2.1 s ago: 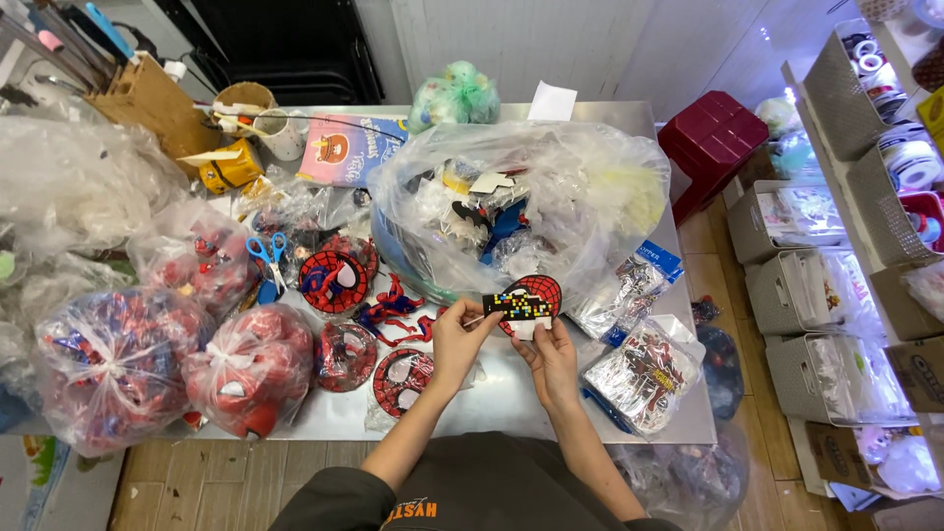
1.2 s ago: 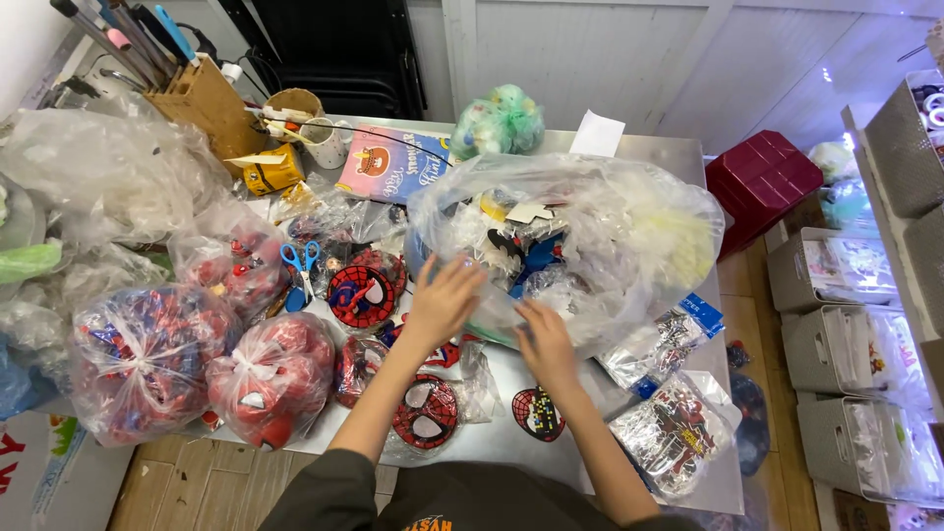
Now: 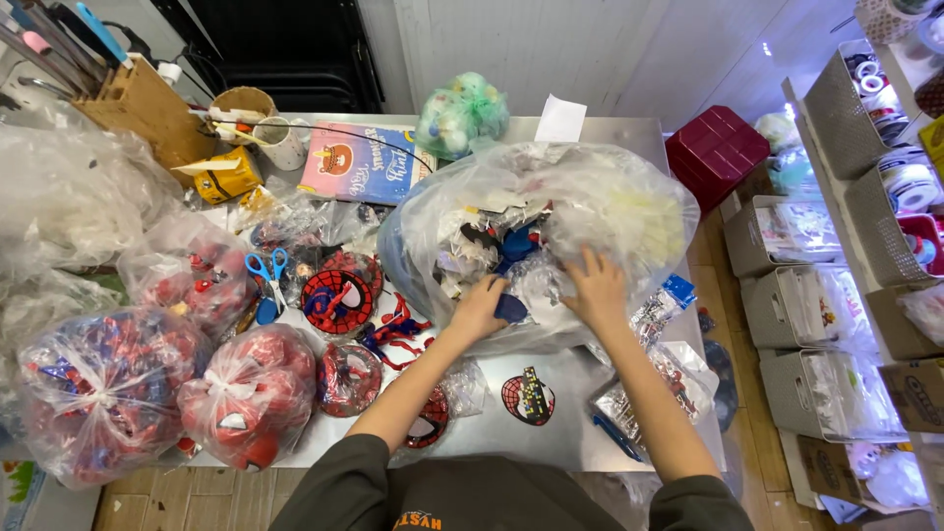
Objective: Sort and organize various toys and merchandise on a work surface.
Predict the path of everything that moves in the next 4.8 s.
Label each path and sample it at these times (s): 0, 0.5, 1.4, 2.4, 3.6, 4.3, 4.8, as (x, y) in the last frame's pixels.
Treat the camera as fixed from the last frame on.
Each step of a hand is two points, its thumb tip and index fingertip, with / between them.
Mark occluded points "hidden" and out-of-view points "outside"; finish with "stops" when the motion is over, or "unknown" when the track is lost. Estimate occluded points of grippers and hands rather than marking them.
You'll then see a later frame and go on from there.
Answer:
blue oval figure base: (510, 308) (523, 270) (516, 246) (377, 276) (393, 283) (393, 283) hidden
blue oval figure base: hidden hidden hidden (517, 241) hidden (466, 260) (349, 327)
left hand: (504, 321)/(508, 282) (508, 281)/(511, 260) (513, 261)/(523, 234) (387, 283)/(370, 260) (536, 238)/(529, 211) (470, 267)/(471, 240) (417, 284)/(385, 260)
right hand: (562, 301)/(563, 264) (552, 319)/(559, 307) (557, 317)/(563, 311) (555, 321)/(559, 312) (554, 312)/(558, 305) (561, 333)/(569, 322) (546, 244)/(545, 232)

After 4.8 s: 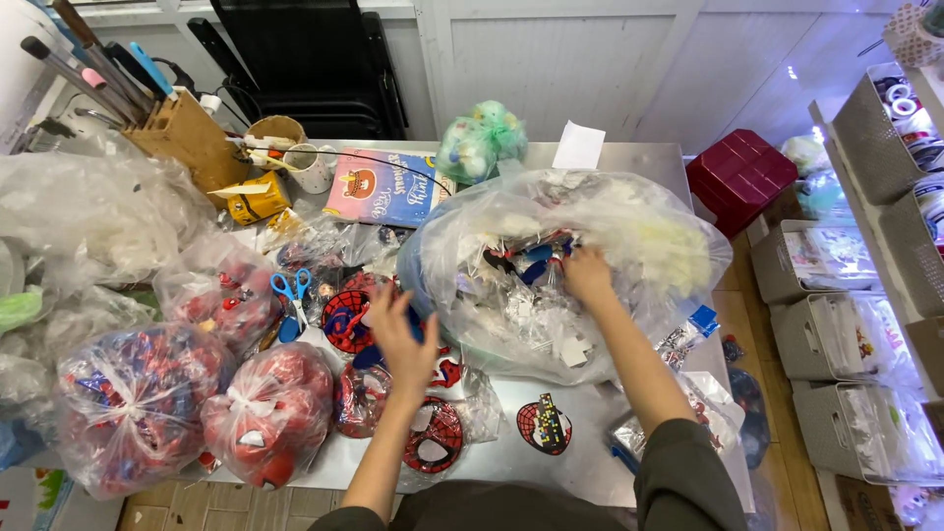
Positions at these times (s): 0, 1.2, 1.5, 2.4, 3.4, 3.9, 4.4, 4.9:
large clear plastic bag of decorations: (565, 271) (550, 246) (551, 251) (563, 263) stops
Spider-Man figure legs on blue base: hidden (524, 255) (544, 280) (601, 265) (560, 270) (556, 268) (561, 266) (555, 282)
blue oval figure base: (370, 355) (372, 326) stops
teal-blue round figure base: hidden hidden (524, 241) (547, 284) (521, 262) (539, 257) (556, 253) (531, 255)
left hand: (439, 315)/(408, 291) (505, 240)/(511, 215) (509, 228)/(512, 225) (543, 266)/(555, 258) (545, 274)/(540, 267) (543, 266)/(540, 252) (545, 267)/(545, 254) (532, 285)/(520, 273)
right hand: (567, 274)/(566, 262) (532, 255)/(528, 240) (563, 292)/(549, 281) (597, 271)/(602, 260) (565, 273)/(577, 261) (558, 275)/(571, 268) (566, 268)/(568, 261) (557, 289)/(555, 277)

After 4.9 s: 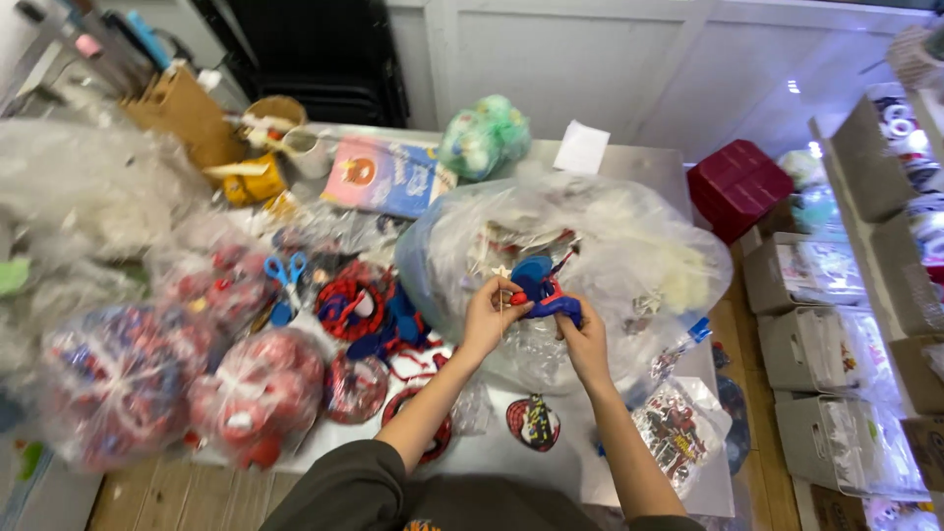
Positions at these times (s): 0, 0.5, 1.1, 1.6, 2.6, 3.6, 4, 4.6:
Spider-Man figure legs on blue base: (555, 305) (457, 403) (475, 384) (499, 394) (524, 431) (494, 417) (500, 428) (515, 444)
red Spider-Man figure torso: (519, 298) (366, 368) (417, 379) (456, 388) (452, 372) (454, 380) (454, 384) (489, 405)
teal-blue round figure base: (531, 274) (382, 339) (403, 342) stops
left hand: (530, 306)/(519, 293) (384, 369)/(369, 363) (417, 389)/(408, 360) (464, 402)/(460, 392) (437, 367)/(441, 355) (450, 396)/(443, 369) (451, 389)/(439, 381) (465, 407)/(479, 396)
right hand: (556, 313)/(554, 299) (468, 398)/(460, 380) (480, 395)/(467, 377) (493, 393)/(490, 383) (524, 420)/(511, 408) (491, 417)/(493, 396) (492, 433)/(496, 417) (483, 423)/(492, 399)

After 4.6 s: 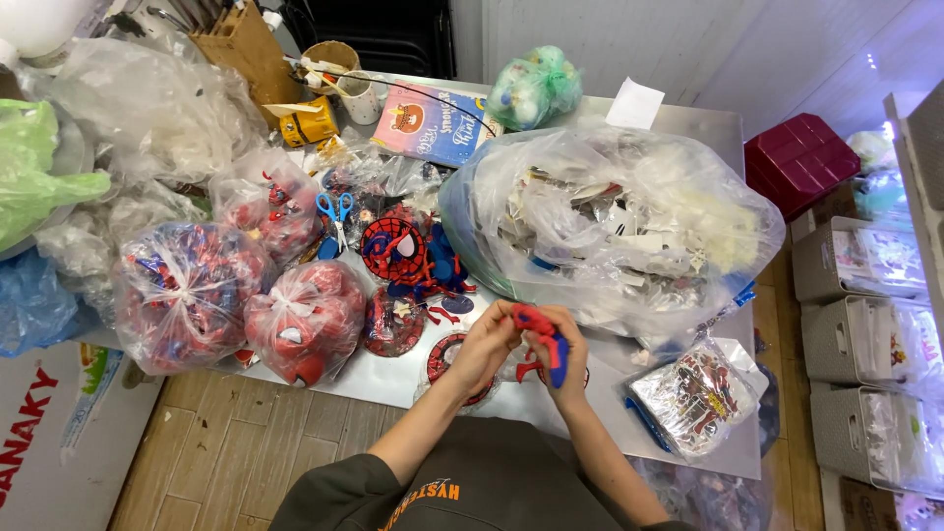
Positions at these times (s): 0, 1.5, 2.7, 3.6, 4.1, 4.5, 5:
Spider-Man figure legs on blue base: (553, 357) (568, 369) (565, 379) (571, 406) (570, 404) (599, 379) (606, 365)
red Spider-Man figure torso: (531, 320) (549, 333) (558, 334) (558, 346) (554, 349) (558, 336) (537, 314)
left hand: (508, 318)/(521, 313) (542, 332)/(534, 315) (550, 351)/(543, 333) (540, 373)/(542, 358) (543, 368)/(541, 351) (540, 368)/(555, 313) (525, 316)/(535, 280)
right hand: (524, 335)/(535, 313) (547, 356)/(549, 325) (546, 349)/(561, 314) (559, 363)/(574, 336) (555, 363)/(563, 341) (558, 353)/(565, 327) (570, 349)/(572, 326)

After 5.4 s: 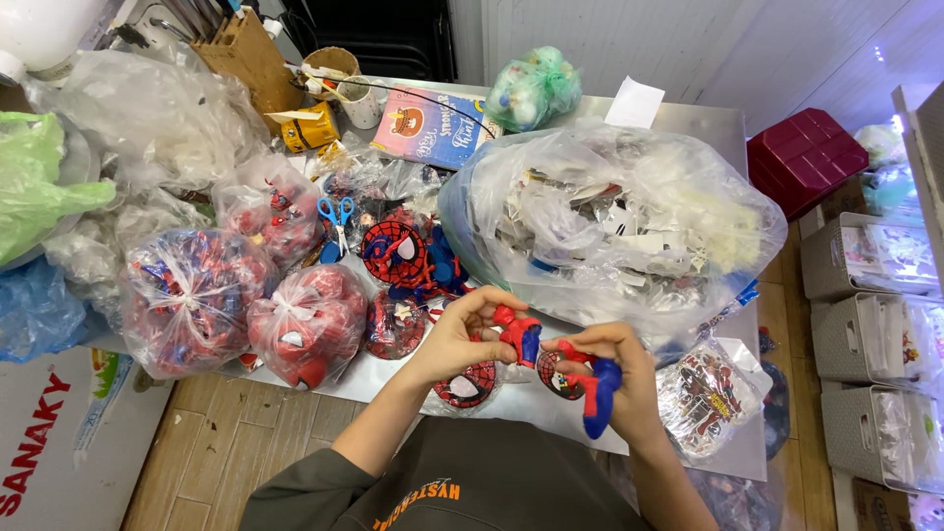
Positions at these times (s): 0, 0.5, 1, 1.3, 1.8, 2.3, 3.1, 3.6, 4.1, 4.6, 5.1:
Spider-Man figure legs on blue base: (596, 391) (576, 393) (568, 382) (568, 382) (550, 376) (551, 375) (538, 361) (575, 353) (593, 342) (582, 352) (587, 334)
red Spider-Man figure torso: (518, 332) (528, 341) (525, 336) (525, 338) (518, 333) (517, 336) (514, 324) (504, 315) (514, 314) stops
left hand: (513, 354)/(523, 307) (525, 360)/(542, 318) (528, 359)/(531, 320) (529, 359)/(541, 321) (529, 355)/(533, 320) (527, 359)/(532, 323) (524, 338)/(525, 307) (507, 326)/(516, 300) (509, 311)/(523, 294) (517, 318)/(530, 296) (523, 322)/(532, 292)
right hand: (567, 365)/(584, 343) (556, 359)/(562, 327) (549, 353)/(561, 330) (551, 356)/(559, 330) (539, 353)/(543, 324) (536, 349)/(545, 322) (525, 329)/(543, 311) (544, 347)/(530, 292) (558, 330)/(544, 301) (552, 326)/(554, 301) (557, 328)/(555, 309)

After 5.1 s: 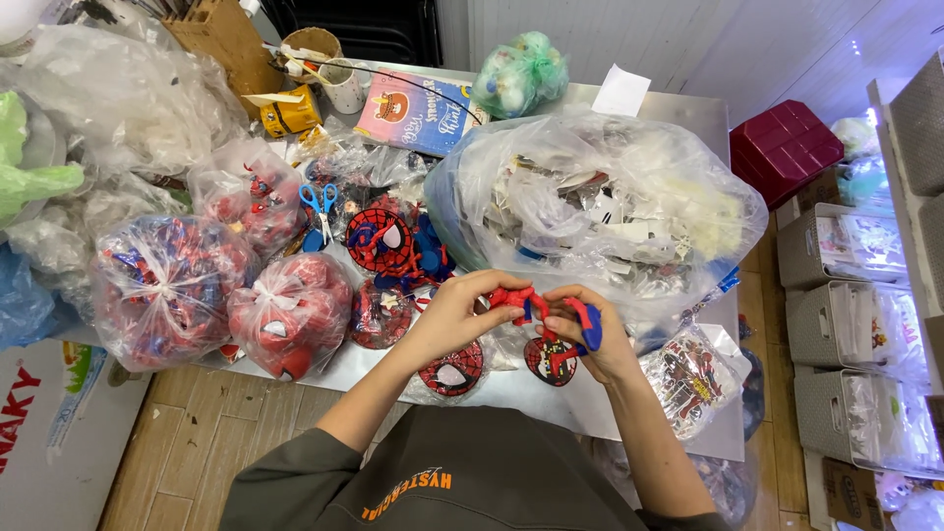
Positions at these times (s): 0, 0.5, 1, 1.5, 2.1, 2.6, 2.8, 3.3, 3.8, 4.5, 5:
Spider-Man figure legs on blue base: (580, 324) (572, 344) (570, 349) (578, 346) (578, 358) (577, 364) (577, 368) (580, 351) (560, 358) (549, 349) (555, 352)
red Spider-Man figure torso: (515, 302) (512, 303) (517, 304) (520, 319) (527, 322) (534, 318) (529, 324) (525, 303) (524, 310) (516, 312) (537, 318)
left hand: (517, 313)/(526, 282) (514, 315)/(523, 291) (519, 314)/(527, 294) (523, 326)/(535, 303) (530, 332)/(538, 307) (536, 326)/(542, 311) (535, 330)/(534, 319) (522, 295)/(530, 288) (528, 309)/(535, 300) (527, 309)/(531, 303) (539, 311)/(542, 306)
right hand: (550, 319)/(548, 299) (545, 323)/(545, 315) (547, 319)/(551, 317) (551, 322)/(562, 325) (554, 327)/(568, 328) (546, 336)/(563, 328) (547, 340)/(563, 333) (553, 325)/(554, 298) (543, 330)/(548, 306) (535, 320)/(550, 321) (542, 319)/(554, 321)

